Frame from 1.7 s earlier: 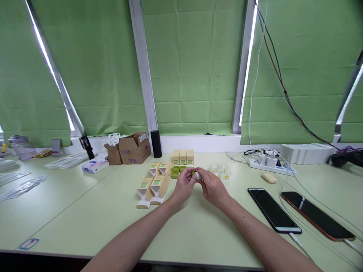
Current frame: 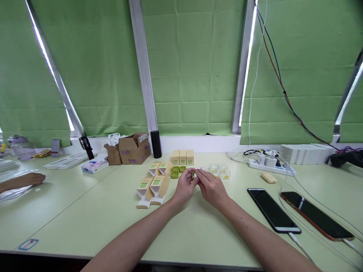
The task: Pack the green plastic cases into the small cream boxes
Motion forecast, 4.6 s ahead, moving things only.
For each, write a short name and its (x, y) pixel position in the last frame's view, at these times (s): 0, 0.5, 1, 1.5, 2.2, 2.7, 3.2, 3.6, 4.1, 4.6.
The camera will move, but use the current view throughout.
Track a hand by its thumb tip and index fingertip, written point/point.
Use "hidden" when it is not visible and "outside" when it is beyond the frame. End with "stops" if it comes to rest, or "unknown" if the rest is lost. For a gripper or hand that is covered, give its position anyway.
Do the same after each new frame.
green plastic case: (193, 175) (195, 175) (197, 173) (199, 176) (194, 171) (184, 171) (184, 170) (185, 170) (186, 168) (188, 169)
small white insert block: (196, 175) (198, 175) (201, 170) (203, 172) (203, 171) (204, 170) (204, 170) (204, 170) (204, 170) hidden
clear plastic shell with yellow print: (215, 173) hidden hidden hidden hidden (214, 175) (196, 186) (197, 187) (197, 179) (197, 178)
left hand: (201, 177)/(197, 172) (200, 178)/(199, 171) (192, 173)/(191, 166) (194, 180)/(201, 171) (194, 174)/(193, 167) (191, 169)/(191, 172) stops
right hand: (200, 180)/(193, 170) (201, 180)/(199, 169) (202, 173)/(203, 168) (205, 169)/(201, 175) (207, 171)/(205, 173) (221, 176)/(217, 177) (202, 189)/(198, 188) (201, 192)/(198, 178) (199, 177)/(197, 175) (200, 175)/(200, 173)

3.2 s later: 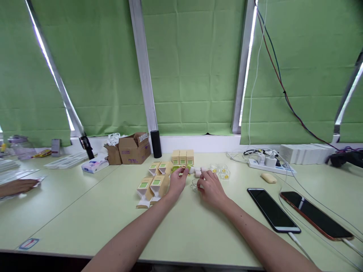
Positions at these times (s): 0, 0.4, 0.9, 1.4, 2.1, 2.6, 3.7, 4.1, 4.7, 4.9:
green plastic case: (184, 170) (185, 170) (186, 168) (188, 169) (192, 171) (195, 174) (198, 173) stops
clear plastic shell with yellow print: (196, 186) (197, 186) (197, 179) (197, 177) (199, 177) (199, 177) stops
left hand: (190, 168)/(189, 170) (189, 167)/(189, 170) (187, 166)/(189, 171) (189, 167)/(191, 172) (194, 171)/(195, 172) (195, 174)/(195, 172) (198, 179)/(195, 170) (197, 177)/(195, 171) (195, 174)/(194, 171) (194, 174)/(193, 172)
right hand: (202, 188)/(198, 188) (201, 191)/(198, 178) (199, 177)/(197, 175) (200, 175)/(200, 173) (200, 178)/(200, 172) (198, 181)/(198, 173) (199, 178)/(201, 169) (199, 177)/(200, 170) (206, 172)/(203, 170) (206, 172)/(204, 168)

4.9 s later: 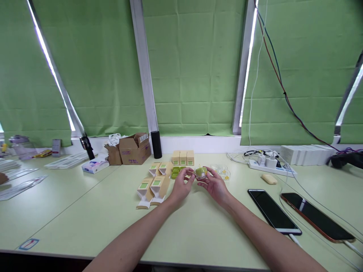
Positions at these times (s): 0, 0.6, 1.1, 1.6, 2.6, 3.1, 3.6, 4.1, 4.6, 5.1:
green plastic case: (200, 172) (198, 176) (196, 178) (198, 184) (199, 187) stops
clear plastic shell with yellow print: (201, 175) (199, 178) (196, 181) (198, 189) stops
small cream box with green label: (159, 187) (159, 187) (159, 187) (159, 187) (162, 184) (178, 171) (206, 163) (205, 166) (198, 176) (191, 167)
left hand: (195, 175)/(194, 172) (200, 183)/(196, 169) (196, 183)/(197, 174) (199, 192)/(200, 180) (169, 191)/(163, 186) (176, 177)/(178, 169) (199, 175)/(205, 167) (195, 175)/(194, 159) (190, 176)/(193, 171) (194, 175)/(187, 163)
right hand: (206, 173)/(205, 169) (199, 182)/(205, 167) (208, 177)/(210, 167) (208, 176)/(210, 168) (209, 175)/(210, 167) (207, 173)/(207, 167) (204, 169)/(205, 167) (206, 174)/(208, 163) (208, 177)/(208, 164) (209, 176)/(208, 165)

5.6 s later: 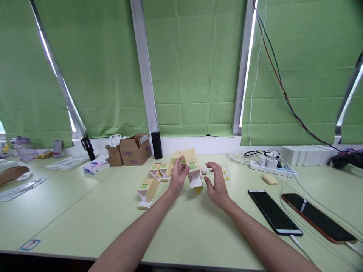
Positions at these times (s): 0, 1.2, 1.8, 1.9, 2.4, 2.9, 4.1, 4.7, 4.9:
small cream box with green label: (192, 166) (199, 169) stops
left hand: (188, 166)/(182, 157) (198, 177)/(196, 167) (197, 175)/(194, 168) stops

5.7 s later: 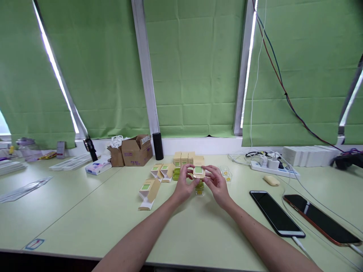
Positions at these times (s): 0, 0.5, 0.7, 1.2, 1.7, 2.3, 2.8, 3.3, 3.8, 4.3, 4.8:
green plastic case: (200, 186) (200, 186) (200, 186) (200, 186) (200, 186) (199, 186) (204, 183) (204, 183) (205, 183) (205, 183) (210, 168)
clear plastic shell with yellow print: (200, 192) (200, 192) (200, 192) (200, 192) (200, 192) (199, 191) (204, 187) (204, 187) (205, 187) (205, 187) (208, 170)
small cream box with green label: (199, 171) (199, 170) (198, 170) (197, 169) (193, 162) (191, 170) (195, 184) (195, 184) (195, 185) (195, 186) (198, 189)
left hand: (200, 179)/(194, 169) (199, 176)/(194, 169) (199, 176)/(194, 169) (198, 175)/(194, 167) (194, 171)/(190, 162) (190, 175)/(186, 167) (189, 187)/(191, 176) (188, 177)/(191, 177) (190, 173)/(192, 169) (186, 182)/(191, 170) (188, 184)/(193, 172)
right hand: (205, 177)/(203, 168) (204, 177)/(202, 169) (204, 177)/(202, 169) (202, 177)/(201, 168) (199, 186)/(195, 171) (202, 188)/(198, 176) (208, 188)/(205, 182) (208, 188)/(206, 181) (209, 189)/(206, 181) (208, 188)/(205, 182) (211, 173)/(211, 165)

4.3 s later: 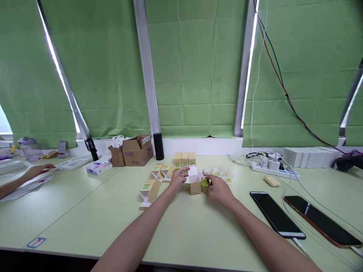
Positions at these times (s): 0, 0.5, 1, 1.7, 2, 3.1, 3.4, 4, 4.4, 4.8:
green plastic case: (205, 183) (210, 168) (203, 174) (201, 182) (200, 185) (201, 188) stops
clear plastic shell with yellow print: (205, 187) (209, 170) (202, 175) (201, 186) (200, 188) hidden hidden hidden hidden hidden
small cream box with green label: (195, 186) (198, 189) (201, 193) stops
left hand: (186, 182)/(191, 170) (189, 184)/(194, 172) (191, 186)/(198, 173) (192, 186)/(198, 174) (192, 187)/(198, 174) (192, 182)/(197, 174) (193, 180)/(197, 174) (196, 182)/(196, 175) (201, 183)/(196, 175) (200, 185)/(195, 175)
right hand: (208, 189)/(205, 182) (211, 173)/(211, 166) (206, 179)/(204, 171) (206, 188)/(203, 181) (204, 182)/(202, 184) (209, 180)/(204, 180) (212, 179)/(209, 176) (213, 184)/(208, 175) stops

